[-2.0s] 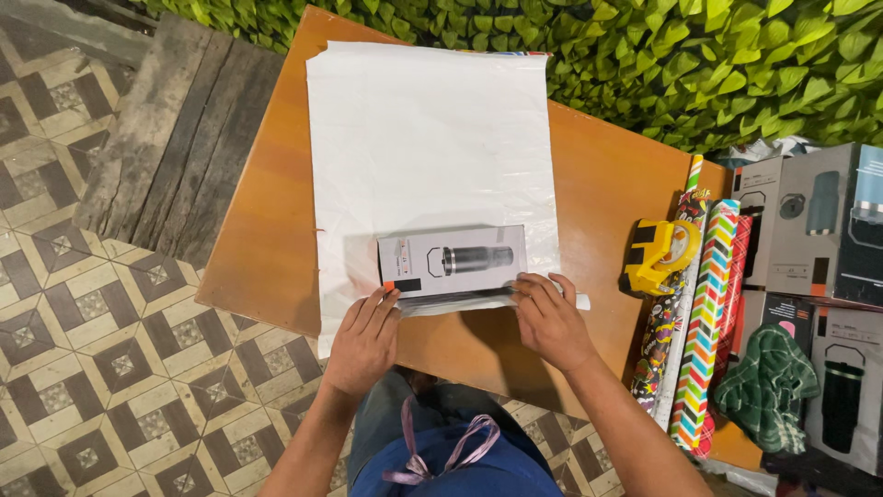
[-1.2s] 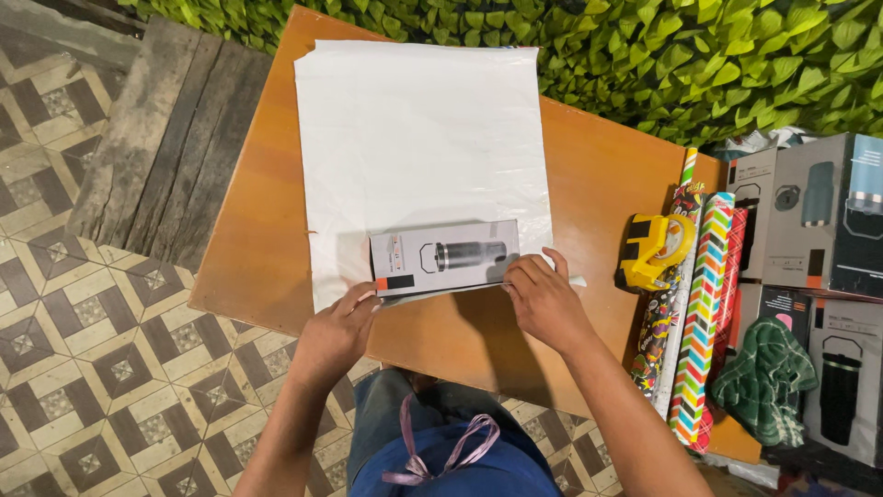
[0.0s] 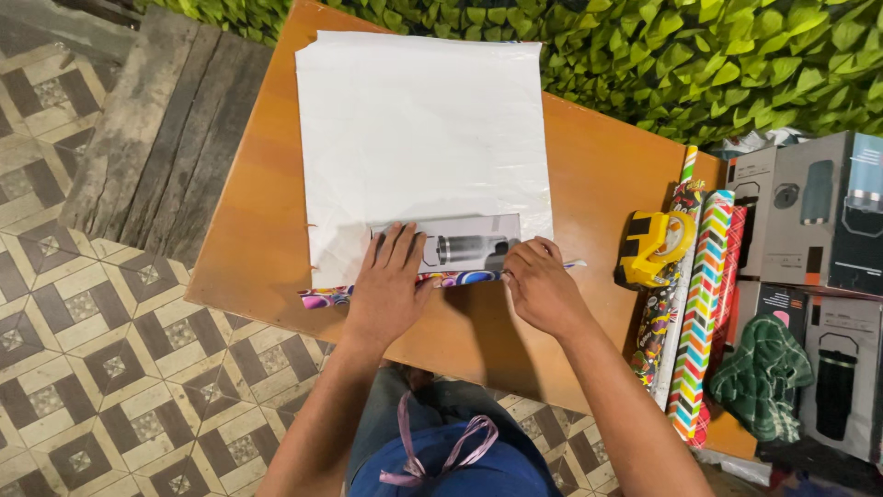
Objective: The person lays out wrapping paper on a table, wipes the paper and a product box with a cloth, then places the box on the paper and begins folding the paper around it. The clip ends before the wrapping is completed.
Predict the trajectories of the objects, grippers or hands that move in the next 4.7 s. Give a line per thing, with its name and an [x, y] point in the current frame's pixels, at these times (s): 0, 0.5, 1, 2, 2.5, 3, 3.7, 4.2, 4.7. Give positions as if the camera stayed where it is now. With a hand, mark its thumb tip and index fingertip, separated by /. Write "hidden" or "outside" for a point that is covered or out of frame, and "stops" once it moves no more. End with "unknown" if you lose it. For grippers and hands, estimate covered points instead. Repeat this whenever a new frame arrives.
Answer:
gray tumbler product box: [446, 248] [446, 247] [446, 250] [456, 265] [459, 270] [458, 269] [456, 276] stops
circle-patterned wrapping paper sheet with white back: [425, 167] [422, 167] [422, 167] [440, 176] [441, 180] [446, 180] [442, 185] [443, 191] [444, 195]
left hand: [433, 283]/[419, 234] [431, 281]/[419, 236] [433, 283]/[417, 231] [443, 296]/[426, 240] [440, 302]/[431, 244] [441, 297]/[432, 242] [306, 278]/[328, 272] [318, 325]/[301, 299] [382, 352]/[384, 340]
right hand: [508, 278]/[509, 274] [508, 272]/[513, 262] [509, 270]/[496, 229] [527, 227]/[512, 228] [526, 229]/[510, 237] [476, 328]/[475, 253] [471, 331]/[473, 246] [470, 335]/[469, 249] [473, 320]/[474, 251]

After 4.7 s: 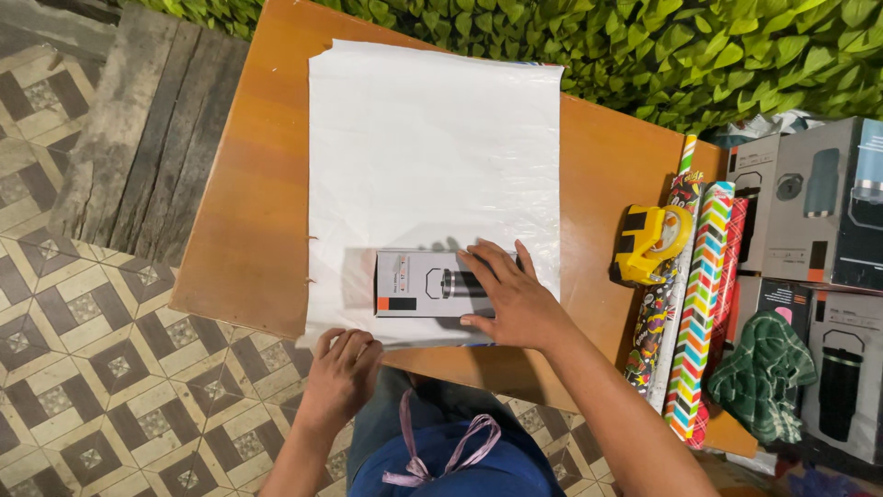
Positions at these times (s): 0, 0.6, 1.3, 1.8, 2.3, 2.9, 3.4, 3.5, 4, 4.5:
left hand: [374, 358]/[376, 347] [379, 324]/[382, 314] [383, 326]/[383, 313] [388, 322]/[386, 312] [392, 309]/[389, 282] [400, 327]/[414, 271] [464, 350]/[463, 308] stops
right hand: [465, 325]/[465, 255] [473, 336]/[462, 254] [505, 329]/[509, 322] [502, 317]/[510, 314] [506, 311]/[513, 302] [504, 307]/[513, 247] [503, 304]/[511, 244] [505, 306]/[511, 248] [567, 284]/[574, 268] [666, 272]/[665, 277]

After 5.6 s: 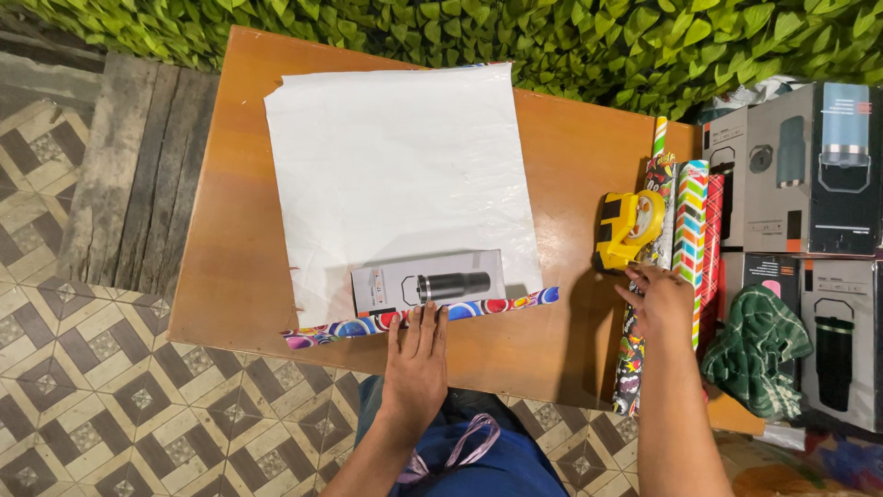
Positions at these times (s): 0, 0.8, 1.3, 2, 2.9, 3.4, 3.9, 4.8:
right hand: [647, 266]/[643, 266] [631, 274]/[628, 280] [611, 296]/[607, 295] [476, 310]/[467, 303] [463, 306]/[462, 297] [460, 305]/[473, 283] [468, 316]/[467, 290] [493, 320]/[505, 288]

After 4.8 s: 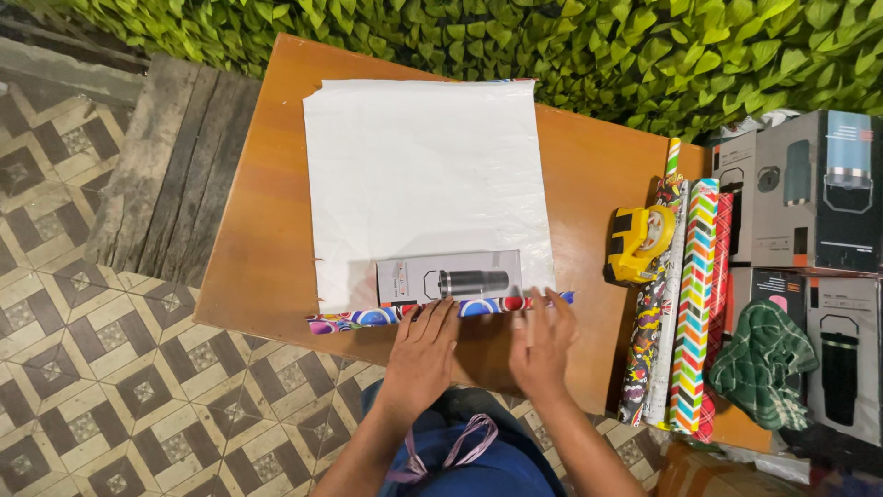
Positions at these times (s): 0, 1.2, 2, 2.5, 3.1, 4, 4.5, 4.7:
left hand: [452, 344]/[454, 303] [397, 322]/[365, 288] [394, 322]/[367, 295] [394, 322]/[367, 295] [394, 322]/[366, 295] [395, 317]/[361, 273] [398, 317]/[398, 313] [399, 318]/[401, 313]
right hand: [516, 322]/[531, 291] [655, 272]/[648, 274] [655, 293]/[649, 292] [647, 288]/[637, 294] [643, 287]/[633, 295] [602, 314]/[591, 306] [443, 317]/[432, 310] [432, 313]/[419, 308]

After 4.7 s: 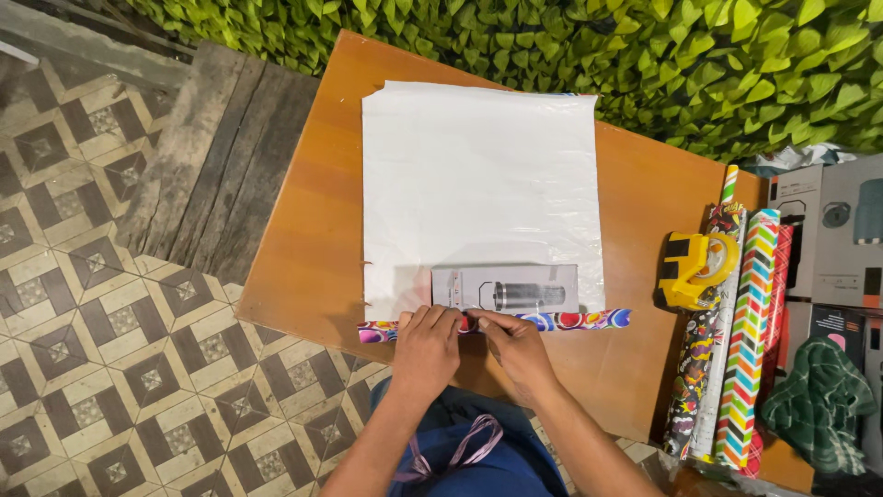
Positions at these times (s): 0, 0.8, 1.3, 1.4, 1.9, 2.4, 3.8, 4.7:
gray tumbler product box: [505, 289] [505, 289] [505, 289] [505, 289] [505, 289] [505, 289] [499, 287] [486, 292]
left hand: [456, 325]/[458, 320] [455, 326]/[458, 318] [456, 323]/[456, 318] [455, 323]/[455, 318] [444, 346]/[460, 312] [446, 352]/[455, 320] [444, 370]/[447, 342] [461, 347]/[466, 329]
right hand: [482, 322]/[468, 316] [483, 320]/[471, 311] [482, 324]/[469, 315] [481, 323]/[469, 313] [480, 315]/[466, 309] [479, 312]/[466, 309] [538, 314]/[558, 274] [502, 273]/[498, 273]

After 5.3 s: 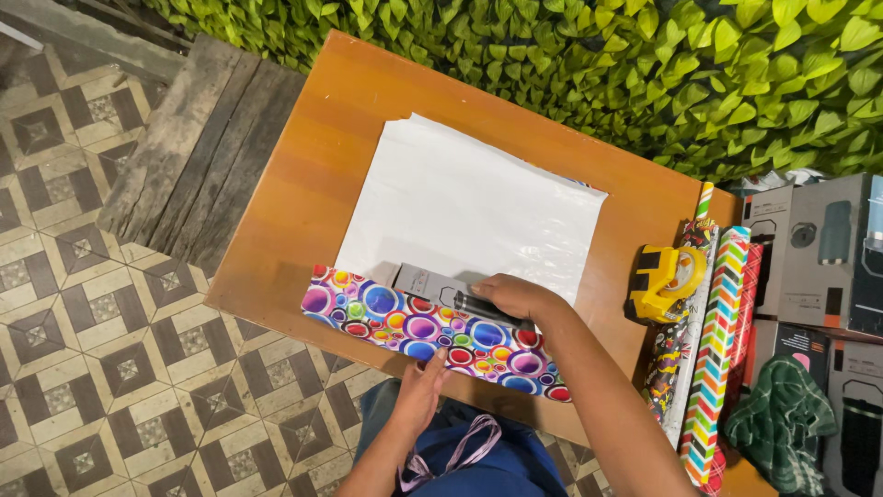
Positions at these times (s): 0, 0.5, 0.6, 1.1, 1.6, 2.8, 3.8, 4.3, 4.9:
green plaid cloth: [781, 420] [781, 420] [781, 420] [781, 420] [781, 420] [399, 331] [501, 296] [468, 296] [451, 303]
left hand: [441, 351]/[448, 341] [448, 326]/[457, 331] [437, 323]/[449, 333] [359, 339]/[343, 320] [315, 310]/[314, 298] [420, 332]/[432, 288] [427, 349]/[431, 287] [452, 373]/[459, 301] [450, 361]/[461, 313]
right hand: [473, 288]/[475, 301] [484, 297]/[491, 278] [484, 302]/[487, 281] [482, 357]/[499, 321] [589, 400]/[591, 388] [389, 367]/[397, 320] [491, 326]/[510, 289] [456, 345]/[488, 284] [494, 345]/[497, 308]

